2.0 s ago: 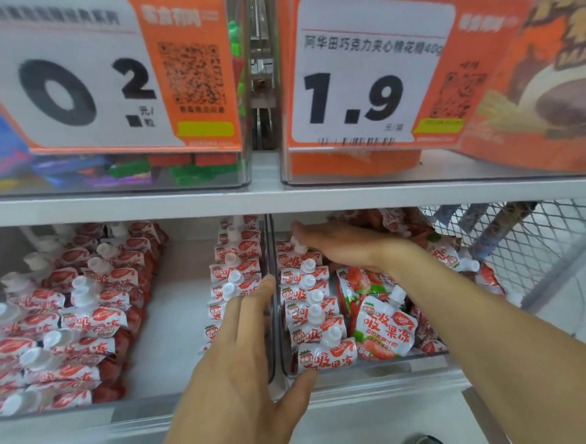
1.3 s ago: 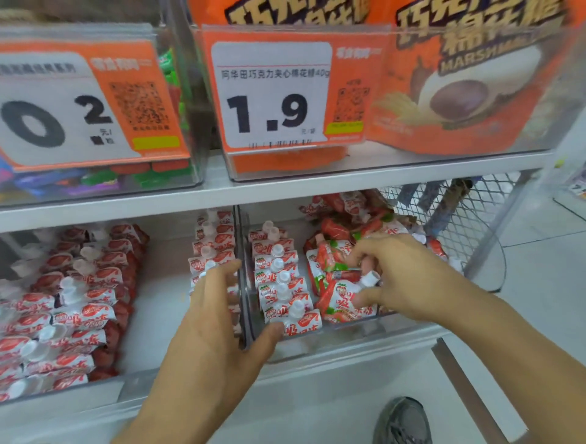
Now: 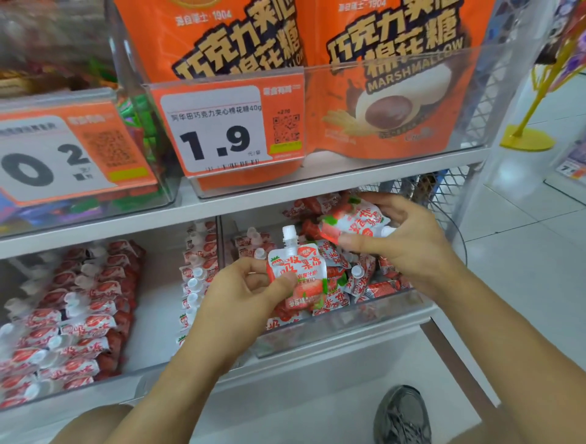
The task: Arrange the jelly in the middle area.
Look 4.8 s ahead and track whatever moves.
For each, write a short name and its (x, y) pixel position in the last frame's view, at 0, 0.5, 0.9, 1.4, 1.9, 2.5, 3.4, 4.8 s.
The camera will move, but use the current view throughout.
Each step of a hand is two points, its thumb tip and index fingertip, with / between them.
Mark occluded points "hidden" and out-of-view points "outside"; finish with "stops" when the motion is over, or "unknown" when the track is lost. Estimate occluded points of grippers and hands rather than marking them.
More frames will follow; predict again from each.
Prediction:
red and white jelly pouch: (299, 274) (301, 279) (292, 265) (306, 228) (274, 219) (251, 213) (245, 218) (251, 220)
red and white jelly pouch: (353, 222) (340, 243) (322, 288) (318, 256) (266, 211) (253, 220) (251, 226) (252, 229)
left hand: (294, 274)/(282, 274) (297, 277)/(297, 270) (324, 267)/(309, 262) (285, 264)/(259, 239) (244, 294)/(229, 254) (244, 293)/(225, 251) (244, 295)/(231, 248) (313, 259)/(317, 248)
right hand: (339, 244)/(355, 198) (341, 259)/(328, 227) (326, 298)/(324, 227) (316, 291)/(307, 244) (252, 221)/(274, 190) (267, 218)/(264, 205) (268, 221)/(258, 214) (340, 286)/(342, 256)

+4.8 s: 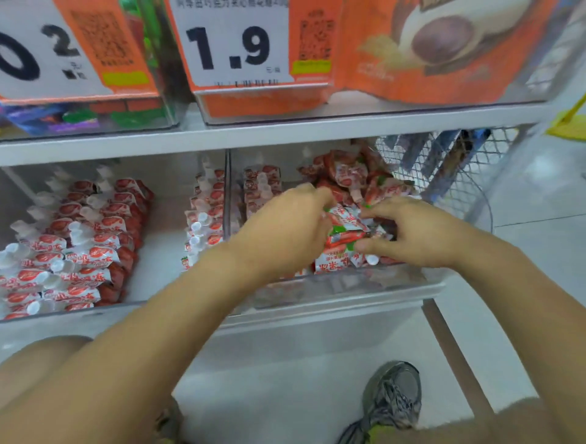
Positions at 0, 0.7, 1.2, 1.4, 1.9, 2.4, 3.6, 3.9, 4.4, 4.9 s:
red and white jelly pouch: (341, 222) (318, 210) (318, 213) (304, 198) (283, 183) (286, 187) (343, 246) (325, 252) (318, 253) (318, 254)
red and white jelly pouch: (364, 256) (379, 249) (345, 231) (318, 210) (289, 203) (293, 208) (361, 260) (349, 267) (344, 259) (342, 259)
red and white jelly pouch: hidden (334, 257) (334, 257) (334, 257) (330, 228) (324, 225) stops
left hand: (325, 216)/(330, 206) (319, 210)/(317, 196) (345, 219)/(331, 202) (334, 221)/(318, 182) (311, 217)/(292, 167) (309, 225)/(295, 174) (345, 258)/(343, 214) (337, 268)/(333, 241) (345, 254)/(334, 245) (338, 257)/(334, 243)
right hand: (350, 248)/(355, 220) (379, 251)/(384, 249) (354, 187)/(349, 202) (359, 166)/(342, 185) (323, 245)/(329, 209) (358, 195)/(369, 193) (360, 254)/(355, 234) (344, 260)/(327, 242) (322, 211)/(323, 204) (317, 237)/(311, 204)

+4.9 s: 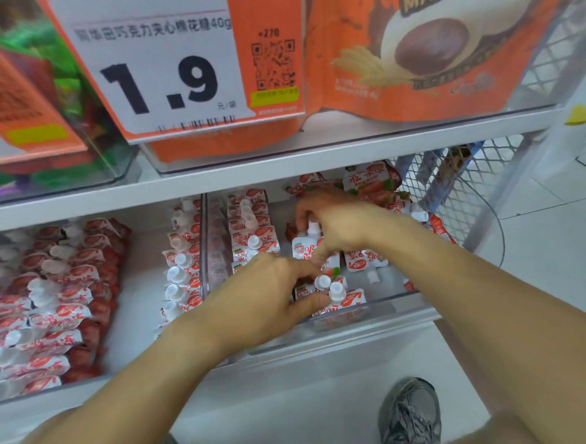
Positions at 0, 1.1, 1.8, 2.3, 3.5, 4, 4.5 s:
red and white jelly pouch: (339, 302) (340, 303) (321, 308) stops
red and white jelly pouch: (313, 252) (329, 271) (311, 274) stops
red and white jelly pouch: (371, 180) (363, 199) (307, 257) stops
red and white jelly pouch: hidden (323, 201) (323, 201) (323, 201) (306, 207) (285, 213) (286, 215)
red and white jelly pouch: hidden hidden hidden (303, 230) hidden (317, 221) (314, 232)
left hand: (334, 295)/(329, 275) (334, 299)/(330, 257) (261, 309)/(242, 269) (264, 328)/(251, 275) (321, 230)/(305, 170) (288, 220)/(283, 193) (291, 223)/(285, 195)
right hand: (311, 266)/(301, 229) (352, 210)/(364, 187) (324, 257)/(294, 252) (328, 264)/(327, 274) (331, 195)/(319, 185) (320, 218)/(310, 201) (334, 188)/(331, 184)

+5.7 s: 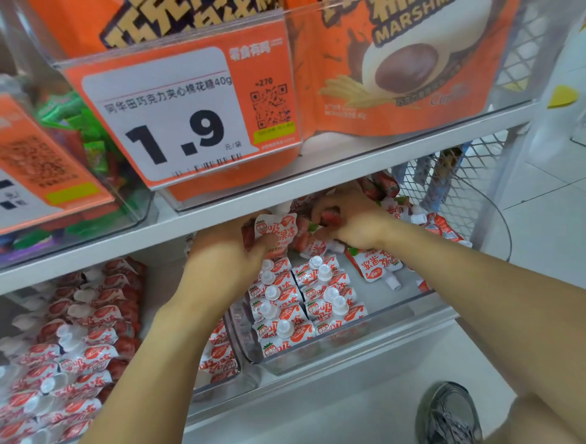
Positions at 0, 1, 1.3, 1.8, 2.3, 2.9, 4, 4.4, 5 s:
red and white jelly pouch: (276, 232) (277, 229) (277, 227) (304, 218) (303, 243) stops
red and white jelly pouch: (312, 241) (316, 250) (314, 255) stops
red and white jelly pouch: hidden hidden hidden hidden (336, 218) (334, 209) (296, 233) stops
red and white jelly pouch: (297, 204) (297, 204) (297, 204) (297, 204) (297, 204) (297, 204) (297, 204) (297, 204) (284, 220)
left hand: (276, 235)/(269, 214) (278, 229)/(265, 223) (279, 222)/(267, 211) (254, 256)/(242, 220) (249, 280)/(246, 256) (238, 286)/(221, 235) (243, 280)/(227, 237) (246, 279)/(226, 237) (248, 279)/(234, 240)
right hand: (315, 238)/(315, 224) (315, 248)/(311, 228) (314, 248)/(299, 228) (309, 215)/(307, 204) (323, 216)/(326, 207) (334, 196)/(333, 188) (286, 225)/(279, 234) (299, 214)/(308, 187) (283, 217)/(284, 209)

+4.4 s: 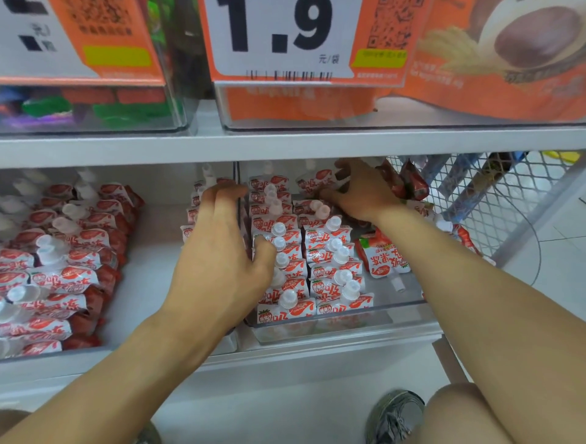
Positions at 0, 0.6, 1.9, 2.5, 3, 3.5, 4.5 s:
red and white jelly pouch: (318, 180) (307, 190) hidden hidden hidden hidden hidden
red and white jelly pouch: hidden hidden (347, 207) (363, 186) (366, 153) (332, 174) (315, 179)
left hand: (261, 238)/(250, 187) (262, 238)/(256, 193) (353, 226)/(340, 200) (370, 200)/(378, 159) (318, 175)/(317, 157) (316, 211)/(316, 194) (303, 203)/(307, 177)
right hand: (319, 191)/(334, 166) (303, 189)/(304, 182) (346, 211)/(336, 193) (369, 193)/(361, 168) (366, 160)/(378, 148) (328, 170)/(328, 165) (322, 195)/(327, 184)

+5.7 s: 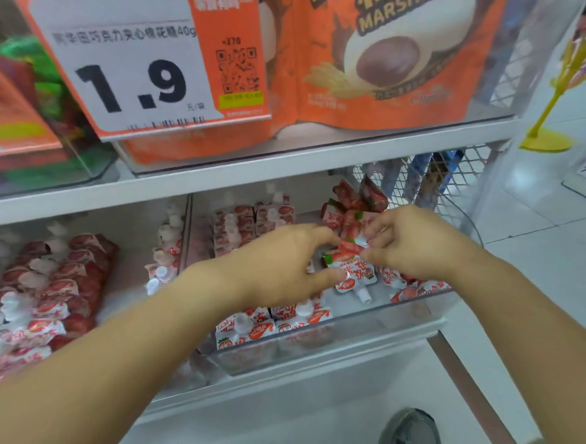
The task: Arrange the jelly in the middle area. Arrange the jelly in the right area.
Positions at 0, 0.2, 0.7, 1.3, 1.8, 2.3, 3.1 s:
red and white jelly pouch: (359, 231) (363, 233) (366, 255) (366, 263) (340, 208) (336, 211) (329, 216)
red and white jelly pouch: (394, 276) (394, 276) (405, 255) (406, 251) (375, 240) (369, 238) (411, 278)
left hand: (347, 272)/(342, 239) (339, 280)/(331, 262) (375, 293)/(338, 275) (352, 265)/(360, 251) (344, 210)/(335, 189) (376, 247)/(349, 233) (414, 271)/(416, 269)
right hand: (356, 254)/(361, 237) (375, 264)/(375, 218) (398, 285)/(385, 229) (387, 301)/(392, 231) (392, 261)/(390, 245) (416, 270)/(411, 251) (452, 242)/(485, 239)

